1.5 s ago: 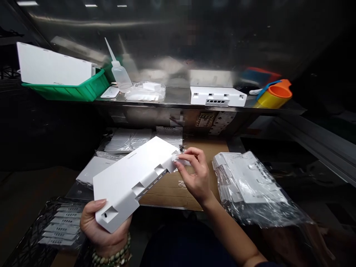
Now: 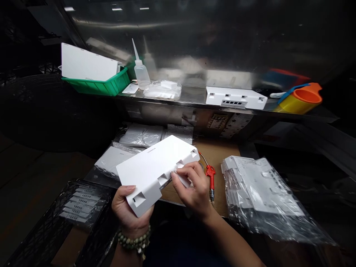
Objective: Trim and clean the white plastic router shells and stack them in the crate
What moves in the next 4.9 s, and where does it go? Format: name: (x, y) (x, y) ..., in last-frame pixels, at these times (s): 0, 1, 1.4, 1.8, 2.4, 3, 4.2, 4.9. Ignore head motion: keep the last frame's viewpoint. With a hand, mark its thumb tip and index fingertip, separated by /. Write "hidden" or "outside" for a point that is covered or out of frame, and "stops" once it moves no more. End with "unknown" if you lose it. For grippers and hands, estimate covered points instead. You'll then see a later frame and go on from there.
white plastic router shell: (156, 172) (168, 172) (165, 173) (164, 170) (163, 173) (162, 176) (165, 167) (162, 162)
small white sponge: (181, 179) (219, 177) (225, 166) (210, 165) (210, 162) (221, 163) (206, 161) (153, 194)
left hand: (134, 184)/(131, 167) (131, 172)/(137, 164) (127, 174)/(135, 167) (115, 177)/(137, 162) (109, 181)/(136, 167) (140, 183)/(145, 175) (140, 163)/(155, 156) (147, 155)/(164, 150)
right hand: (176, 174)/(176, 174) (214, 176)/(212, 175) (227, 160)/(224, 161) (208, 158)/(205, 159) (207, 160)/(203, 161) (221, 158)/(217, 158) (201, 165)/(200, 161) (154, 195)/(148, 193)

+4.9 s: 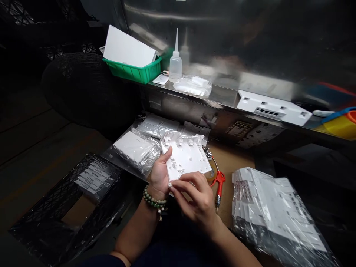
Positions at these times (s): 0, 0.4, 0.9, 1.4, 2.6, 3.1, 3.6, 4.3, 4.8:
white plastic router shell: (185, 156) (183, 155) (174, 159) (175, 174) (179, 182) (125, 203) (88, 217) (111, 211) (124, 207)
small white sponge: (172, 185) (228, 170) (220, 175) (224, 147) (191, 161) (206, 171) stops
red air blow gun: (220, 182) (220, 182) (220, 182) (220, 182) (220, 182) (219, 175) (227, 182) (172, 211) (186, 203)
left hand: (172, 147)/(188, 145) (156, 145)/(172, 141) (146, 149)/(162, 150) (148, 163)/(160, 158) (181, 173)/(176, 158) unknown
right hand: (178, 187)/(173, 183) (228, 171)/(227, 169) (223, 174)/(221, 170) (235, 149)/(232, 146) (198, 160)/(196, 157) (216, 175)/(218, 171) (223, 182)/(218, 178) (172, 218)/(176, 212) (183, 205)/(184, 206)

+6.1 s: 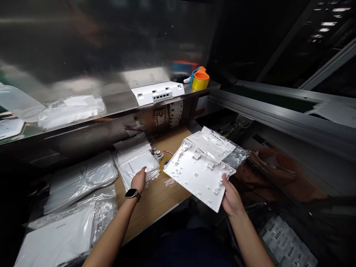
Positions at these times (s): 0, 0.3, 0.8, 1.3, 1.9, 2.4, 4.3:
white plastic router shell: (199, 173) (191, 173) (174, 169) (160, 178) (146, 180) (146, 179) (138, 200)
clear plastic bag: (138, 162) (138, 162) (137, 162) (137, 163) (136, 165) (136, 167) (152, 196)
left hand: (149, 172)/(148, 168) (145, 168)/(144, 166) (146, 174)/(145, 171) (140, 169)/(140, 169) (141, 171)/(140, 169) (136, 161)/(135, 156) (163, 219)/(164, 208)
right hand: (222, 174)/(215, 171) (215, 174)/(210, 171) (197, 170)/(196, 169) (182, 176)/(181, 174) (158, 182)/(159, 174) (162, 181)/(163, 175) (161, 175)/(165, 166)

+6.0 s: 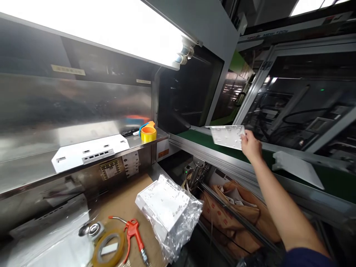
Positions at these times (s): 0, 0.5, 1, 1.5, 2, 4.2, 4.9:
white plastic router shell: (227, 136) outside outside outside outside hidden hidden
small white sponge: (110, 248) hidden hidden hidden hidden outside outside
right hand: (241, 138)/(242, 134) (141, 244)/(135, 232) outside/(92, 266) outside outside outside outside

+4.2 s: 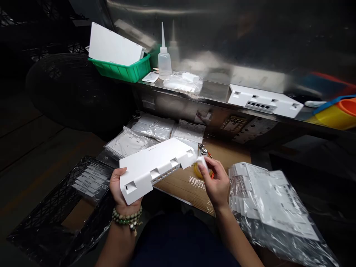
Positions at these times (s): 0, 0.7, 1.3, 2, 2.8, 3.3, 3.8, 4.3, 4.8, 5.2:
white plastic router shell: hidden (157, 167) (161, 170) (169, 176) (181, 169) (184, 173) (178, 168) (165, 167) (167, 162) (170, 162)
small white sponge: (202, 163) (208, 169) (221, 163) (218, 164) (230, 158) (227, 162) (219, 155) (203, 149) (199, 149) (179, 165)
right hand: (201, 166)/(202, 159) (200, 165)/(201, 162) (225, 157)/(222, 155) (219, 163)/(216, 161) (232, 158)/(228, 154) (232, 157)/(224, 157) (220, 157)/(220, 149) (206, 151)/(204, 151) (198, 149)/(198, 149) (179, 167)/(177, 167)

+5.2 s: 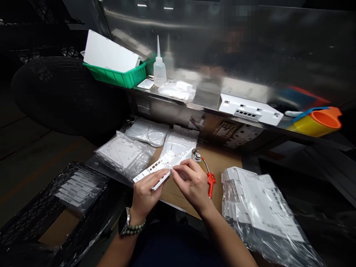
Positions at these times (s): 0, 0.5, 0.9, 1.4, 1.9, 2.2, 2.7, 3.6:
white plastic router shell: (163, 168) (161, 169) (166, 170) (177, 169) (177, 162) (168, 153) (167, 156) (145, 161)
small white sponge: (172, 170) (169, 171) (188, 159) (194, 168) (189, 179) (179, 177) (167, 188) (207, 166)
left hand: (162, 179)/(170, 172) (161, 182)/(168, 174) (163, 182)/(168, 173) (165, 184)/(160, 162) (145, 156)/(161, 150) (149, 146)/(161, 142) (151, 146)/(159, 141) (109, 161)/(124, 149)
right hand: (172, 172)/(169, 172) (170, 173)/(168, 174) (187, 162)/(186, 162) (193, 162)/(190, 164) (190, 179)/(189, 174) (181, 180)/(178, 175) (169, 190)/(164, 187) (211, 168)/(209, 165)

